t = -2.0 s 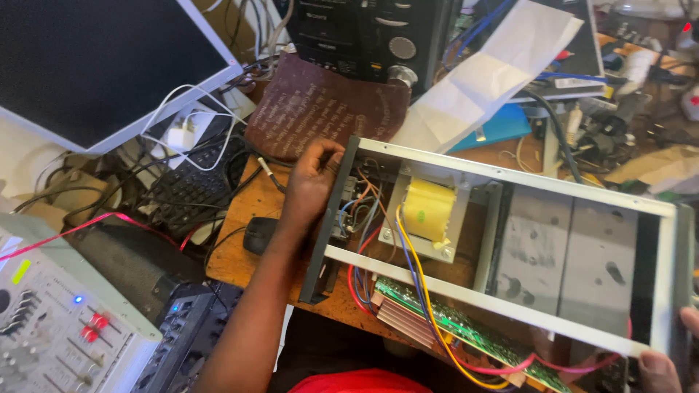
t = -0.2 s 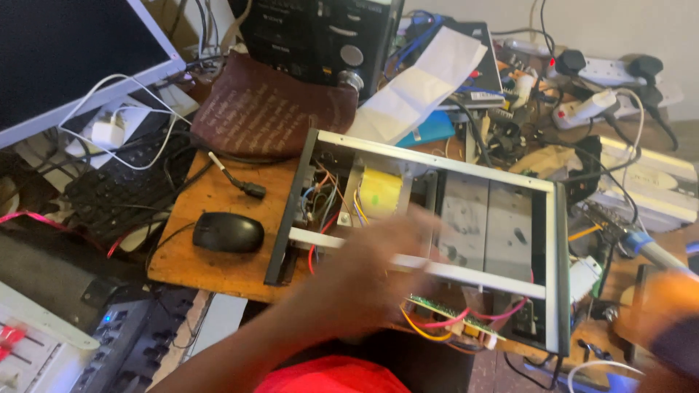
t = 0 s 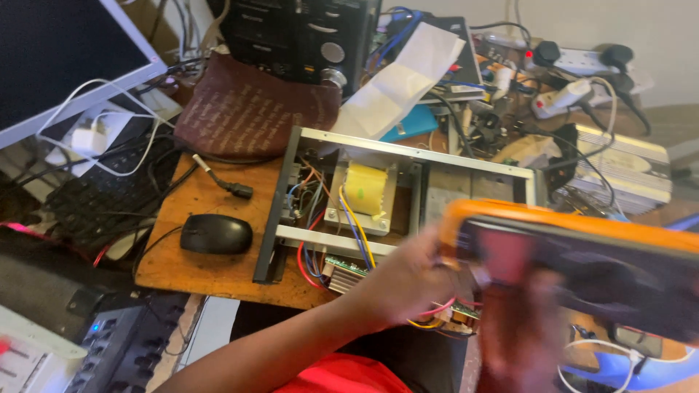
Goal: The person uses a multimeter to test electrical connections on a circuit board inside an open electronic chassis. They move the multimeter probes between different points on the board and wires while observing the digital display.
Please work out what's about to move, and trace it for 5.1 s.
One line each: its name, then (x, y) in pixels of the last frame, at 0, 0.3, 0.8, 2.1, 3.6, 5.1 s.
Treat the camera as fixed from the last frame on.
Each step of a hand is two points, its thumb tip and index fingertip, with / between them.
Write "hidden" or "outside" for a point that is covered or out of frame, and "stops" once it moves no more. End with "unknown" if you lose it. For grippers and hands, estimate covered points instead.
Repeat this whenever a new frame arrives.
orange digital multimeter: (579, 262) (444, 221) (493, 218) (505, 221) (505, 221) (495, 218)
red test probe with lead: hidden (625, 338) (625, 338) (451, 340) (468, 333) (470, 325)
black test probe with lead: hidden hidden hidden (427, 329) outside (572, 240)
left hand: (477, 273)/(481, 243) (400, 176)/(408, 157) (448, 204)/(460, 180) (442, 294)/(457, 312) (424, 321)/(434, 311) (458, 288)/(475, 249)
right hand: (550, 284)/(549, 246) (576, 376)/(541, 337) (525, 266)/(516, 230) (412, 365)/(396, 376) outside/(693, 392) (545, 224)/(536, 222)

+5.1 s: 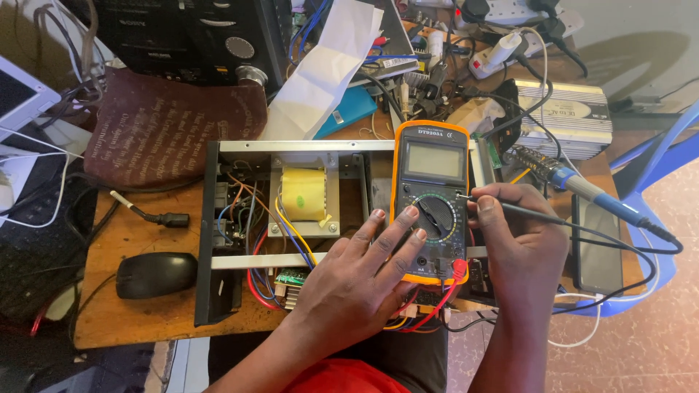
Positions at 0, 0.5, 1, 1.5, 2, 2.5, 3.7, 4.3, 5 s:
red test probe with lead: (421, 322) (421, 322) (414, 331) (412, 360) (308, 334) (361, 327) (312, 322) (230, 220) (212, 152)
black test probe with lead: (513, 209) (537, 334) (492, 381) (497, 360) (388, 389) (381, 362) (375, 349) (389, 278) (267, 178)
left hand: (411, 281)/(420, 237) (405, 275)/(423, 233) (402, 315)/(416, 299) (409, 383)/(411, 355) (313, 356)/(346, 356) (350, 374)/(355, 334) (321, 351)/(323, 328) (221, 231)/(230, 236) (229, 162)/(218, 166)
right hand: (485, 196)/(477, 196) (506, 304)/(476, 300) (458, 364)/(430, 344) (451, 328)/(426, 338) (359, 389)/(366, 392) (339, 339)/(328, 306) (339, 356)/(345, 345) (349, 275)/(346, 252) (266, 184)/(251, 173)

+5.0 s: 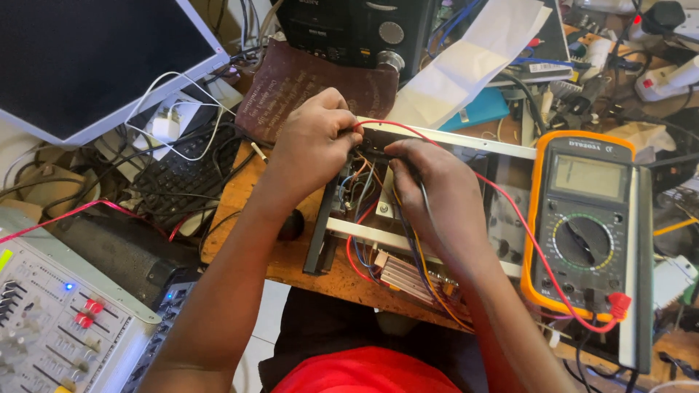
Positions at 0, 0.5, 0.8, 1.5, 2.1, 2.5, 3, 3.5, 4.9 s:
red test probe with lead: (352, 127) (363, 132) (364, 135) (364, 139) (357, 132) (360, 135) stops
left hand: (364, 139)/(355, 140) (360, 137)/(353, 142) (351, 141)/(352, 146) (350, 147)/(351, 147) (365, 135)/(365, 135) stops

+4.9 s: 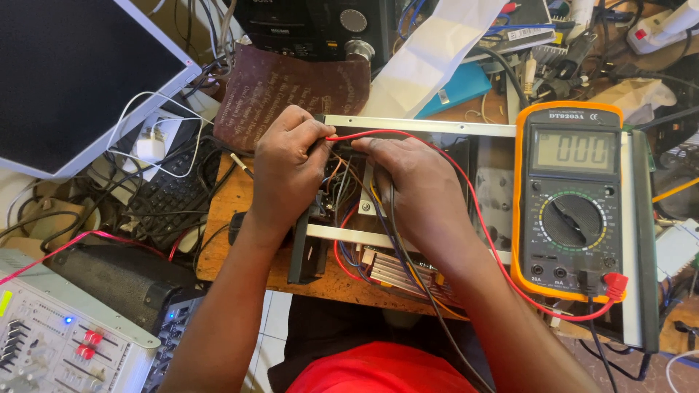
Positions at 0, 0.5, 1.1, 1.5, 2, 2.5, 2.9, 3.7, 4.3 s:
red test probe with lead: (329, 139) (329, 139) (324, 139) (324, 149) (336, 200) (352, 268) (368, 290) (399, 323) (354, 275)
black test probe with lead: (374, 162) (374, 162) (399, 174) (440, 235) (418, 258) (497, 312) (559, 329) (576, 346) hidden
green circuit board with heatsink: (415, 275) (415, 275) (415, 275) (415, 275) (415, 275) (415, 275) (438, 301) (442, 298) (455, 297)
left hand: (332, 133)/(334, 133) (334, 133)/(335, 133) (329, 136)/(329, 140) (327, 142)/(327, 143) (340, 207)/(349, 207) (344, 274)/(357, 262) (369, 298)/(375, 272) (386, 328)/(397, 329) (346, 298)/(352, 258)
right hand: (376, 159)/(356, 144) (375, 159)/(355, 145) (416, 193)/(403, 180) (445, 275)/(423, 250) (401, 277)/(393, 243) (475, 341)/(473, 304) (520, 364)/(523, 325) (529, 378)/(542, 354) (519, 341)/(539, 301)

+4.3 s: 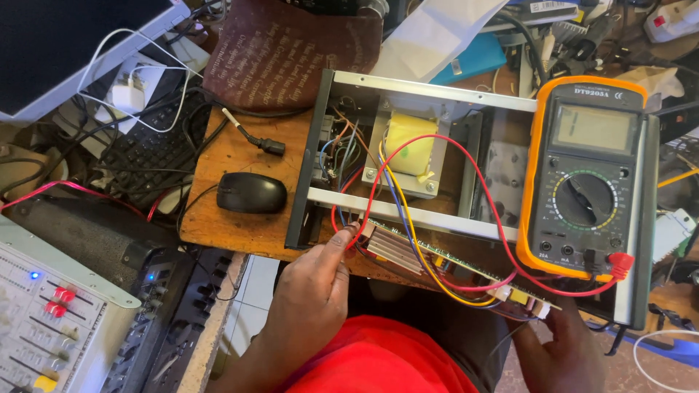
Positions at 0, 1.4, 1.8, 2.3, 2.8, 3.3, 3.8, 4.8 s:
red test probe with lead: (352, 242) (320, 248) (311, 252) (317, 245) (430, 335) (453, 288) stops
black test probe with lead: hidden hidden hidden hidden hidden (513, 291) (566, 340) (567, 340)
green circuit board with heatsink: (453, 270) (448, 277) (438, 281) (438, 276) (435, 266) (423, 255) stops
left hand: (342, 265)/(351, 225) (334, 263)/(333, 263) (325, 264)/(323, 270) (335, 261)/(327, 264) (448, 342)/(468, 334) (472, 290)/(470, 290) (476, 293)/(469, 294) (473, 287)/(463, 293)
right hand: (507, 315)/(529, 279) (527, 322)/(536, 302) (512, 313)/(524, 304) (527, 309)/(516, 304) (540, 333)/(530, 293) (493, 316)/(484, 292) (564, 369)/(547, 336) (557, 325)/(529, 317)

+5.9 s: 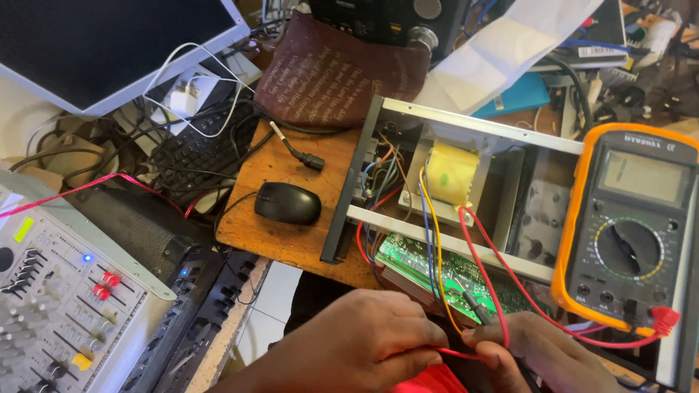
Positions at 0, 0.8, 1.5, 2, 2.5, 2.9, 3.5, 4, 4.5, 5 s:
red test probe with lead: (459, 354) (475, 263) (471, 261) (470, 262) (470, 270) (460, 276) (453, 294) (407, 333) (376, 282) (376, 282)
black test probe with lead: (491, 327) (490, 270) (489, 269) (484, 269) (472, 265) (459, 267) (461, 289) (410, 339) (493, 344) (493, 344)
open metal chassis with transformer: (511, 227) (515, 229) (514, 229) (511, 231) (506, 233) (504, 234) (503, 227) (483, 224) (476, 226) (476, 229)
left hand: (439, 358)/(448, 347) (362, 125)/(369, 114) (370, 130)/(387, 115) (389, 130)/(383, 141) (389, 130)/(388, 122) (377, 129)/(382, 127) (378, 131)/(382, 129) (381, 132)/(393, 121) (379, 135)/(393, 124) (380, 138)/(402, 135)
right hand: (488, 348)/(473, 343) (470, 270)/(461, 260) (470, 270)/(461, 261) (468, 268)/(459, 260) (469, 266)/(466, 260) (463, 271)/(460, 262) (465, 291)/(474, 261) (458, 335)/(422, 329) outside outside

